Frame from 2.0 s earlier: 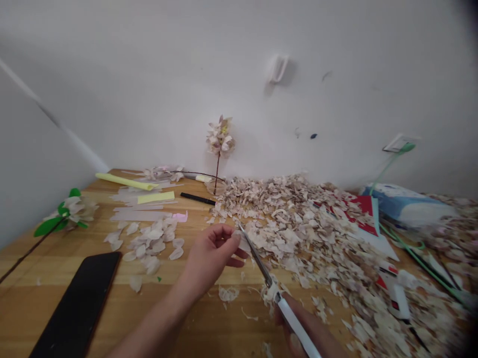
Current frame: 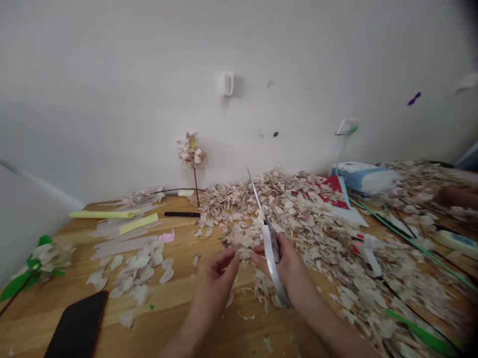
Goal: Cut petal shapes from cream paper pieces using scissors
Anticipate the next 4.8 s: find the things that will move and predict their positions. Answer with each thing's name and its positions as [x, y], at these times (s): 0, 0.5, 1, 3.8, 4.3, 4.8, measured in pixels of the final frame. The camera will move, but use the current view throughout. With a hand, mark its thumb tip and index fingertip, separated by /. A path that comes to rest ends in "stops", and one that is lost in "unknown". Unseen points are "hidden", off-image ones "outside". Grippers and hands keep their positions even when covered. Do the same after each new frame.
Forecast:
scissors with white and grey handles: [266, 231] [252, 236] [237, 260] hidden hidden [297, 260]
cream paper petal: [244, 255] [241, 275] [224, 293] [186, 278] [144, 262] hidden
left hand: [246, 256]/[248, 253] [247, 278]/[244, 277] [227, 291]/[224, 286] [186, 273]/[187, 279] [151, 265]/[149, 251] [204, 295]/[212, 277]
right hand: [252, 252]/[262, 244] [248, 263]/[256, 255] [231, 288]/[239, 277] unknown

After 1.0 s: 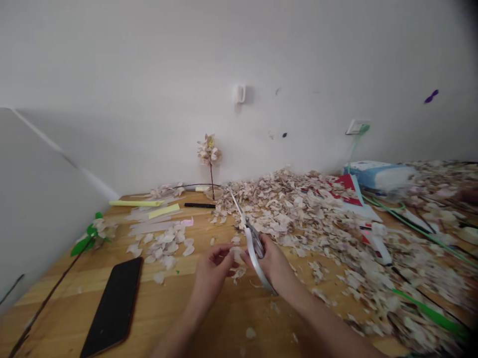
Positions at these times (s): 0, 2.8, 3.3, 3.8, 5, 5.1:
scissors with white and grey handles: [248, 234] hidden hidden [300, 233] [283, 214] [281, 213]
cream paper petal: [238, 256] [207, 242] [172, 235] hidden hidden hidden
left hand: [240, 250]/[238, 250] [207, 237]/[208, 243] [177, 237]/[175, 227] [220, 265]/[227, 253] [243, 233]/[242, 216] [237, 232]/[239, 215]

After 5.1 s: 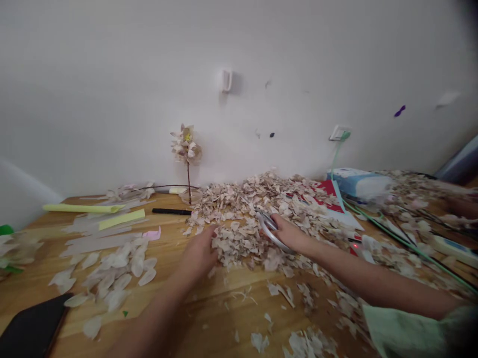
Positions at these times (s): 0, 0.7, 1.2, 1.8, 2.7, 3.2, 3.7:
scissors with white and grey handles: [266, 223] [263, 222] [268, 224] [271, 228] [340, 265] [331, 279] [334, 276]
handful of cream paper scraps: [238, 242] [236, 240] [240, 250] [243, 256] hidden hidden hidden
left hand: [214, 249]/[217, 226] [218, 238]/[216, 244] [226, 260]/[233, 254] [213, 248]/[222, 239] [208, 256]/[209, 245] [266, 331]/[287, 308] [170, 262]/[177, 249]
right hand: [260, 228]/[261, 225] [254, 228]/[255, 228] [267, 243]/[267, 233] [269, 240]/[270, 232] [333, 273]/[329, 262] [331, 287]/[332, 282] [358, 292]/[350, 284]

